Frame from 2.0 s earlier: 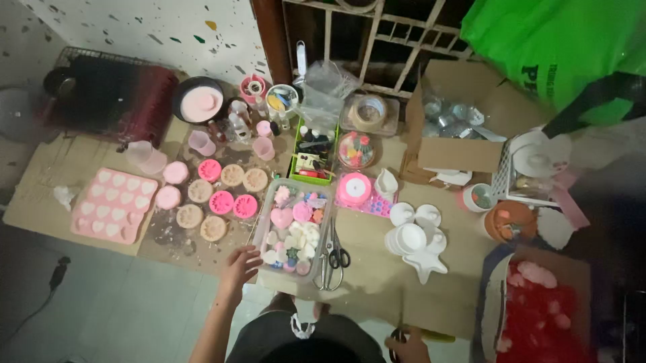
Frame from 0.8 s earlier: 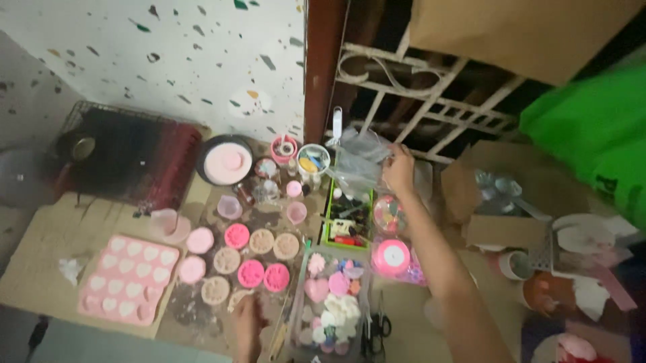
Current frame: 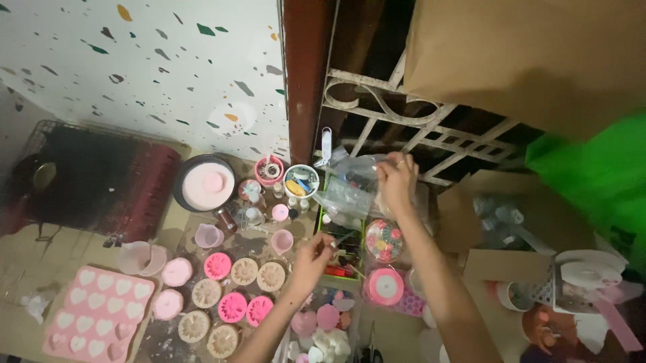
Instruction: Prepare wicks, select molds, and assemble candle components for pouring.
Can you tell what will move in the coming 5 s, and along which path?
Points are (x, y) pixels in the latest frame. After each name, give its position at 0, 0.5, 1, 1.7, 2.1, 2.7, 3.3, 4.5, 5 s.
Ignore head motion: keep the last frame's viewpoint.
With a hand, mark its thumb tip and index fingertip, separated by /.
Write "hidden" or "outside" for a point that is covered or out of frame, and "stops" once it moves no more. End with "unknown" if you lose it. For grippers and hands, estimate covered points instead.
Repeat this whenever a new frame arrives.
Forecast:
clear zip bag of wicks: (363, 171) (366, 166) (375, 242) (395, 316) (405, 330) (418, 336) (430, 340) (390, 299) (361, 290)
white candle wick: hidden hidden hidden hidden hidden hidden hidden outside (434, 357)
left hand: (331, 245)/(333, 244) (332, 252)/(323, 234) (350, 300)/(340, 265) outside outside outside outside (352, 360)/(375, 362) (336, 362)/outside
right hand: (377, 171)/(377, 167) (404, 171)/(408, 166) (464, 274)/(445, 261) outside outside outside outside outside (436, 362)/(426, 360)

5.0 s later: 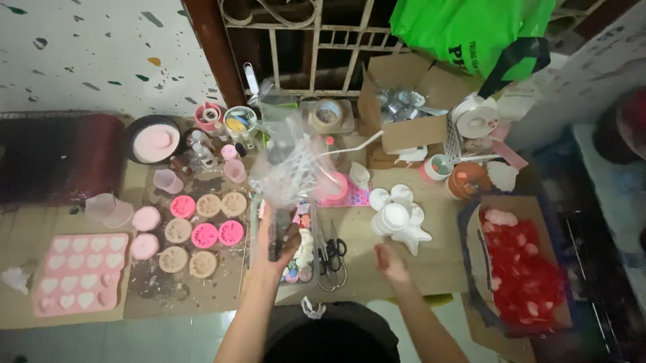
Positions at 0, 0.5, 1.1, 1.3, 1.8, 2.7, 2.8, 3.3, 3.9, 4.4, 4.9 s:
clear zip bag of wicks: (293, 171) (322, 189) (342, 205) (349, 211) (356, 214) (364, 220) (364, 220) (362, 217) (361, 203) (328, 189) (296, 176)
white candle wick: (382, 242) hidden hidden hidden hidden hidden hidden hidden hidden hidden (361, 228)
white candle wick: hidden hidden hidden hidden hidden hidden hidden hidden hidden (454, 183) (374, 256)
left hand: (265, 202)/(287, 207) (280, 209)/(294, 214) (299, 215)/(309, 209) (303, 215)/(313, 206) (306, 217)/(309, 210) (314, 222)/(323, 217) (316, 222)/(326, 219) (316, 215)/(324, 217) (314, 211)/(321, 212) (289, 207)/(302, 216) (261, 201)/(275, 205)
right hand: (384, 245)/(376, 246) (409, 190)/(404, 179) (381, 211)/(387, 204) (404, 224)/(394, 211) (435, 200)/(432, 191) (421, 221)/(413, 199) (408, 220)/(401, 198) (406, 215)/(401, 203) (422, 208)/(421, 196) (489, 185)/(493, 180) (371, 254)/(368, 252)

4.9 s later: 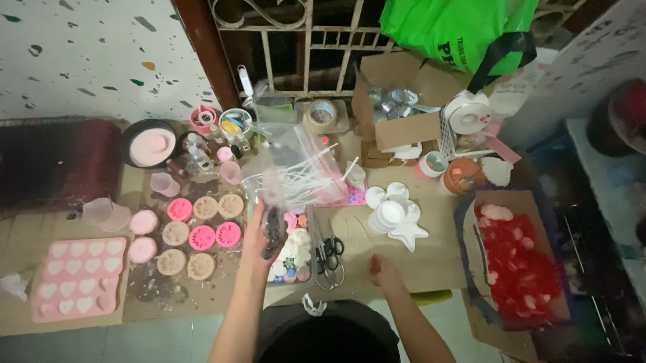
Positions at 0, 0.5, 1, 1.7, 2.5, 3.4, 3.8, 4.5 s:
clear zip bag of wicks: (293, 175) (317, 196) (338, 201) (347, 214) (340, 201) (286, 180) (322, 190) (315, 159)
white candle wick: hidden hidden hidden hidden (382, 191) (372, 266) hidden hidden
left hand: (258, 201)/(272, 205) (275, 211)/(285, 209) (290, 214)/(299, 214) (299, 219)/(308, 213) (296, 215)/(306, 214) (262, 222)/(275, 215) (292, 218)/(304, 220) (297, 193)/(291, 177)
right hand: (371, 253)/(368, 251) (398, 207)/(394, 188) (401, 211)/(396, 197) (398, 216)/(390, 209) (393, 204)/(390, 195) (378, 264)/(374, 263) (353, 210)/(358, 188) (344, 158)/(341, 154)

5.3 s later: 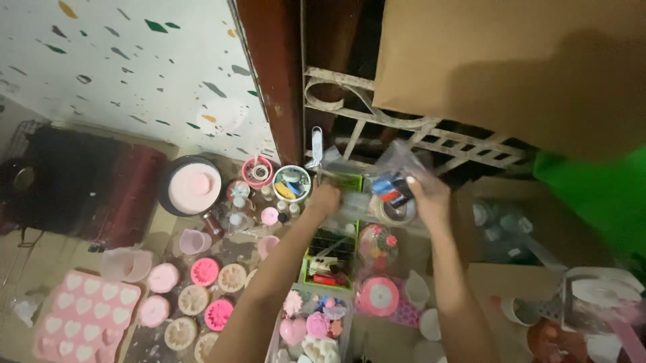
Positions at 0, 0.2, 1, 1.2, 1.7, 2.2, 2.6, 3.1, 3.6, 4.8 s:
clear zip bag of wicks: (399, 175) (364, 164) (348, 168) (340, 178) stops
small clear plastic bags: (345, 192) (342, 210) (338, 191) (342, 192) (332, 208) stops
wooden wick-holder sticks: hidden hidden hidden hidden hidden hidden (324, 264) (289, 338) (256, 342) (221, 350)
left hand: (339, 203)/(333, 197) (336, 208)/(334, 208) (330, 187)/(329, 181) (337, 196)/(340, 174) outside/(388, 357) outside/(280, 355) outside (286, 346)/(295, 349) (268, 349)/(277, 346) (236, 347)/(243, 351)
right hand: (411, 181)/(411, 173) (377, 166)/(376, 160) (372, 194)/(377, 186) (398, 239)/(396, 238) (385, 349)/(383, 334) (338, 325)/(339, 319) (326, 266)/(327, 261) (316, 310)/(313, 300) (362, 296)/(362, 292) (323, 274)/(321, 259)

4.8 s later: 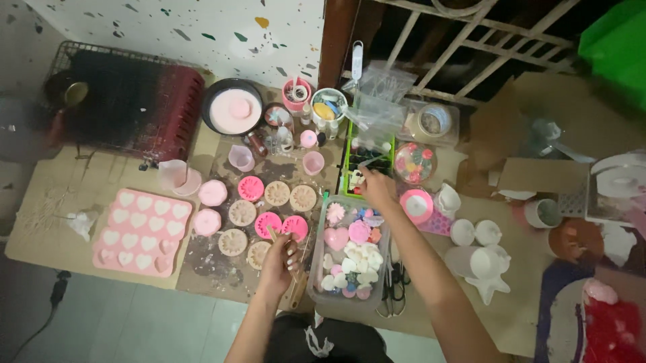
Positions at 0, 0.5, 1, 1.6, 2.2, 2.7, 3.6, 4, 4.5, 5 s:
white candle wick: hidden hidden hidden hidden hidden hidden (418, 264) (482, 281) (501, 299) (490, 288)
wooden wick-holder sticks: (275, 237) (261, 248) (259, 243) (264, 243) (319, 260) (398, 236) (410, 242) stops
left hand: (287, 235)/(293, 240) (275, 246)/(282, 250) (274, 243)/(280, 247) (278, 244)/(285, 245) (313, 230)/(333, 228) (389, 245)/(386, 240) (401, 246)/(396, 238) (440, 271)/(441, 267) (462, 274)/(462, 272) (441, 255)/(442, 250)
right hand: (363, 182)/(362, 168) (370, 192)/(363, 177) (395, 165)/(390, 158) (366, 178)/(367, 174) (361, 187)/(363, 185) (420, 328)/(425, 329) (430, 290)/(430, 291) (497, 301)/(496, 287) (480, 292)/(481, 287) (483, 290)/(484, 289)

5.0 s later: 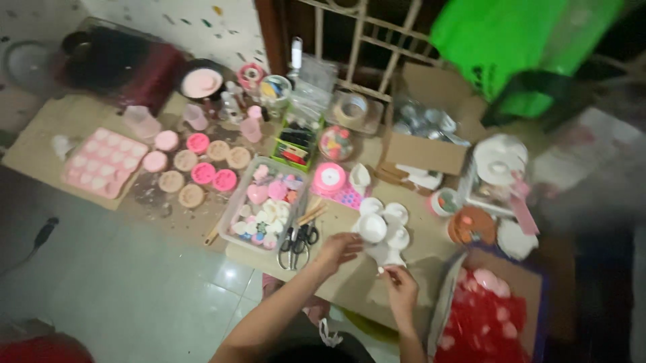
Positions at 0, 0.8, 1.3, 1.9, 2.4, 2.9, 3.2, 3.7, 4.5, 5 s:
white candle wick: (390, 269) hidden hidden (364, 220) (433, 228) (437, 245) (438, 263) (411, 285) (432, 224) (451, 209)
white roll of wick stickers: (250, 76) (250, 79) (252, 79) (276, 101) (334, 241) (336, 252) (335, 249) (347, 247) (342, 249) (326, 238)
left hand: (353, 238)/(357, 236) (253, 86)/(252, 84) (252, 81)/(251, 79) (280, 114)/(285, 101) (333, 236)/(351, 222) (334, 247)/(363, 226) (334, 244)/(363, 218) (349, 241)/(374, 211) (341, 244)/(367, 227) (324, 232)/(346, 219)

